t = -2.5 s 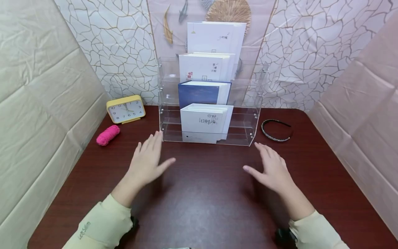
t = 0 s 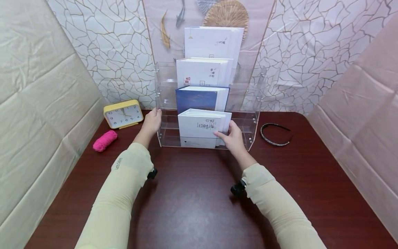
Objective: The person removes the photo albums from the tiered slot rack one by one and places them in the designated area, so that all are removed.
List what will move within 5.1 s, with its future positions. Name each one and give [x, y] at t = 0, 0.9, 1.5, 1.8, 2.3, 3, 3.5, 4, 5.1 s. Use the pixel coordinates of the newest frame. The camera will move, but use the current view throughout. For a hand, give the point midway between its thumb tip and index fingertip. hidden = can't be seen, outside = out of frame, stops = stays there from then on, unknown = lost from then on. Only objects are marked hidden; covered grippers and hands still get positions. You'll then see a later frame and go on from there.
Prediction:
white photo album with black Chinese title: [201, 129] [195, 126] [194, 126] [194, 125] [196, 122] [199, 120] [200, 119] [201, 117] [211, 114]
right hand: [221, 128] [215, 122] [214, 121] [215, 120] [218, 117] [220, 114] [222, 113] [223, 112] [236, 107]

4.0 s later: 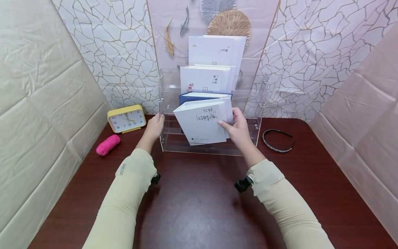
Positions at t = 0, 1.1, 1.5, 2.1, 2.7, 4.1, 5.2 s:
white photo album with black Chinese title: [203, 122] [215, 119] [225, 118] [258, 115] [290, 124] [302, 166] [298, 169]
right hand: [225, 117] [238, 112] [248, 112] [280, 113] [310, 127] [319, 174] [316, 173]

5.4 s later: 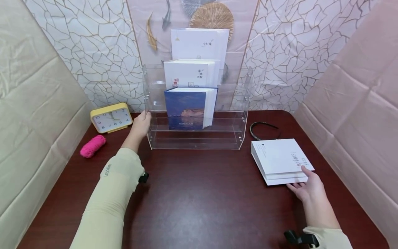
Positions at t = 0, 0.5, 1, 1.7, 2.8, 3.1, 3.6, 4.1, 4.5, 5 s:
white photo album with black Chinese title: [282, 158] [279, 160] [275, 151] stops
blue photo album with seascape cover: [188, 109] [188, 109] [188, 109] [188, 109] [187, 107] [187, 107] [181, 105] [174, 103] [175, 102] [179, 99]

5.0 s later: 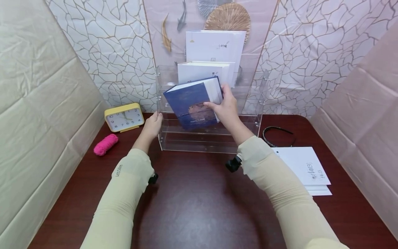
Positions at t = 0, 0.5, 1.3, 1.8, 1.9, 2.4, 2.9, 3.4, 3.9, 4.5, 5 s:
blue photo album with seascape cover: [194, 104] [199, 100] [210, 94] [223, 96] [227, 98] [242, 112] [260, 134] [289, 155] [275, 170] [261, 186] [251, 191]
right hand: [215, 96] [220, 93] [233, 88] [248, 90] [252, 92] [268, 108] [286, 131] [311, 159] unknown

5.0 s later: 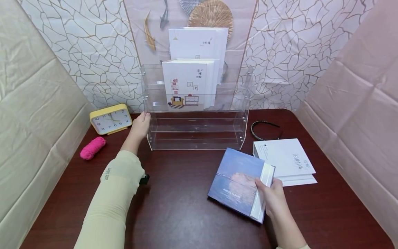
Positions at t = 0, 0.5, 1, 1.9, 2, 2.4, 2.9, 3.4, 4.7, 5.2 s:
blue photo album with seascape cover: [241, 185] [233, 176] stops
white photo album with yellow armchair illustration: [188, 85] [188, 85] [188, 85] [188, 85] [188, 85] [188, 85] [188, 85] [188, 85] [183, 83] [178, 80]
right hand: [262, 177] [254, 164] [252, 162] [253, 162] [253, 162] [246, 144] [234, 99] [219, 83] [206, 78] [199, 73]

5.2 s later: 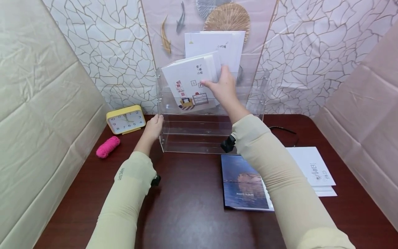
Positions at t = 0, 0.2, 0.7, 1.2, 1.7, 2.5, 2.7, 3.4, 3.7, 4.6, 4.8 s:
white photo album with yellow armchair illustration: [192, 83] [191, 83] [191, 78] [195, 71] [196, 70] [209, 62] [214, 61] [206, 94] [203, 108] [193, 157] [193, 164]
right hand: [213, 76] [213, 76] [212, 70] [217, 62] [220, 62] [234, 55] [240, 55] [231, 89] [227, 103] [212, 146] [211, 152]

